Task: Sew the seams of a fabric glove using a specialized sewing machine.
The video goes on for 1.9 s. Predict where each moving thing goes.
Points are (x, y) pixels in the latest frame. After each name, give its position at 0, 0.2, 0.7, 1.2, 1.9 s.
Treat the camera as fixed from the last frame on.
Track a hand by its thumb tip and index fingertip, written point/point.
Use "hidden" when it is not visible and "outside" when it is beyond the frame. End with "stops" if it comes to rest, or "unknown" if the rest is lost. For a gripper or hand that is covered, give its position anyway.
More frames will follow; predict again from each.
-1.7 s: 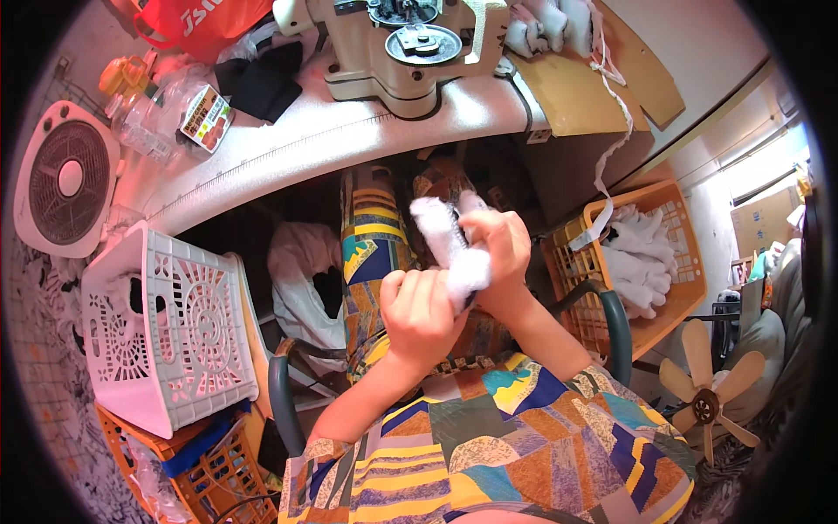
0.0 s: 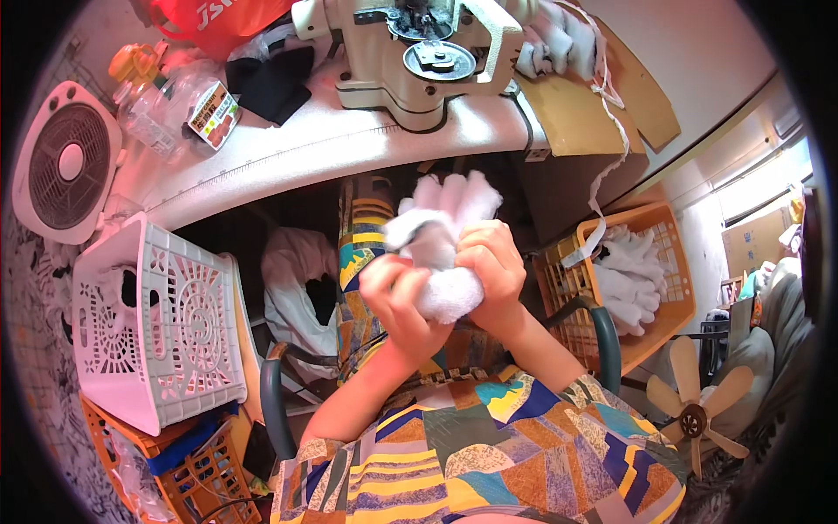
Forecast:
white fleece glove with black cuff: (445, 246) (455, 248) (446, 266) (458, 278) (462, 280)
left hand: (458, 282)/(421, 269) (455, 294)/(453, 275) (418, 261)/(420, 238) (444, 257)/(448, 234) (459, 256)/(458, 242)
right hand: (447, 269)/(460, 262) (456, 244)/(480, 253) (443, 276)/(441, 208) (479, 284)/(464, 184) (489, 298)/(477, 182)

